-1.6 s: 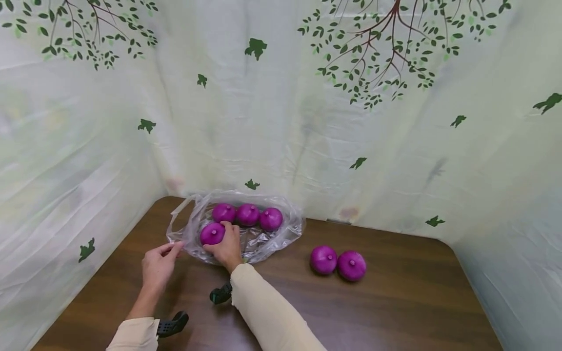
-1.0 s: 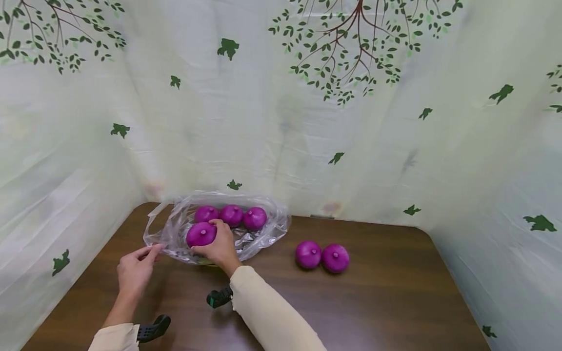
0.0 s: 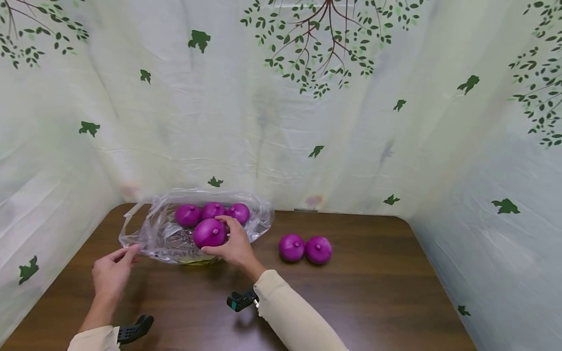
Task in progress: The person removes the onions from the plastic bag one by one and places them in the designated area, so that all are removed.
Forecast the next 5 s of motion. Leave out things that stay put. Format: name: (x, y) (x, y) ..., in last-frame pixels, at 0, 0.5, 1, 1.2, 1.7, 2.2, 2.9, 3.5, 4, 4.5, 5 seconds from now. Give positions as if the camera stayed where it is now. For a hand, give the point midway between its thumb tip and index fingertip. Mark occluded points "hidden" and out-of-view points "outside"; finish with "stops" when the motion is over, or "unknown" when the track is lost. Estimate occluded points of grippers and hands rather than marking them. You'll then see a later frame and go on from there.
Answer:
purple onion: (209, 233) (226, 234) (247, 233) (258, 231) (275, 231) (295, 234) (327, 234) (343, 242) (348, 246) (347, 250) (346, 252)
right hand: (200, 233) (217, 233) (237, 231) (247, 228) (267, 228) (287, 232) (320, 232) (335, 239) (340, 244) (339, 248) (338, 251)

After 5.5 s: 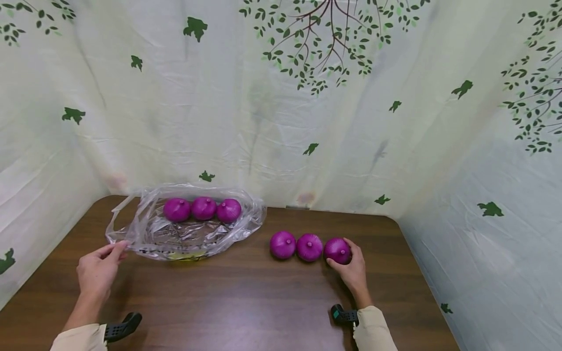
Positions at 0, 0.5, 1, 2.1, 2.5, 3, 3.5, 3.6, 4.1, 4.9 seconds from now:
right hand: (328, 249) (328, 248) (328, 247) (328, 236) (310, 228) (284, 224) (258, 220) (255, 219) (237, 213) (217, 210)

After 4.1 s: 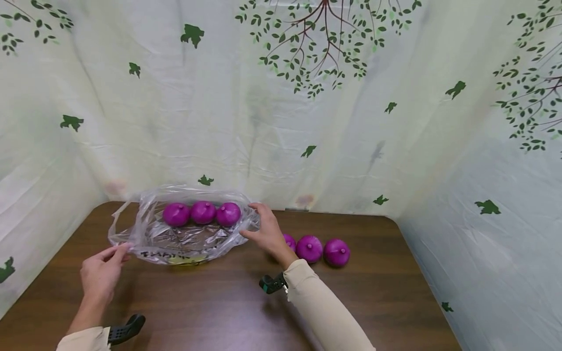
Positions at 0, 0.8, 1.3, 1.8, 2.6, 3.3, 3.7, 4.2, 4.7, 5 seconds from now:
purple onion: (228, 214) (228, 214) (228, 214) (225, 213) (223, 218) (222, 215) (225, 214) (226, 219) (231, 223) (234, 226)
right hand: (236, 217) (216, 215) (216, 214) (216, 214) (215, 217) (213, 215) (216, 214) (218, 217) (222, 220) (225, 223)

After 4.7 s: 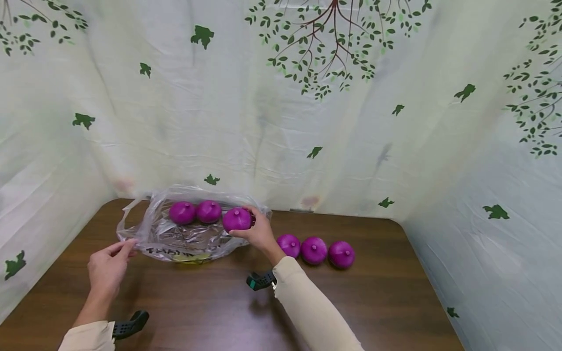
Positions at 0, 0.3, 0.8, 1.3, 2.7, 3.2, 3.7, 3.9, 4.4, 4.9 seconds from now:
purple onion: (237, 221) (240, 225) (247, 232) (258, 239) (281, 267) (286, 273) stops
right hand: (228, 218) (231, 221) (237, 229) (249, 236) (271, 265) (276, 271) stops

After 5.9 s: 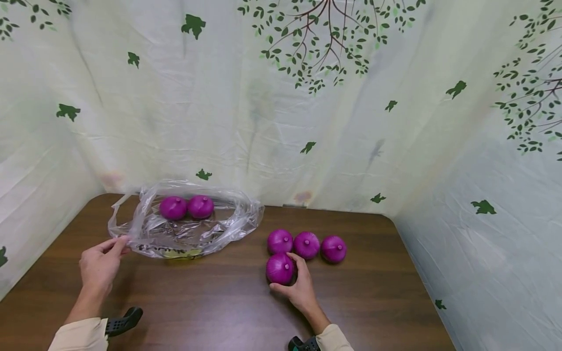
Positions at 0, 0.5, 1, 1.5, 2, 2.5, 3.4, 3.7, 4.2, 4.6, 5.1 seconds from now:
right hand: (270, 268) (273, 265) (269, 255) (250, 242) (223, 227) (207, 218) (196, 212) (198, 209) stops

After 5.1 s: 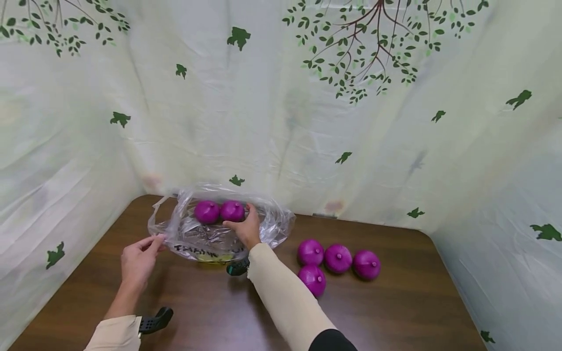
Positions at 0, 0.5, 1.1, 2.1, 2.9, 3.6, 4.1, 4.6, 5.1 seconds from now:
purple onion: (232, 213) (233, 212) (231, 213) (239, 218) (256, 225) (274, 233) (296, 242) (311, 254) (323, 261)
right hand: (228, 211) (226, 211) (225, 212) (230, 218) (246, 224) (264, 231) (286, 240) (300, 252) (314, 260)

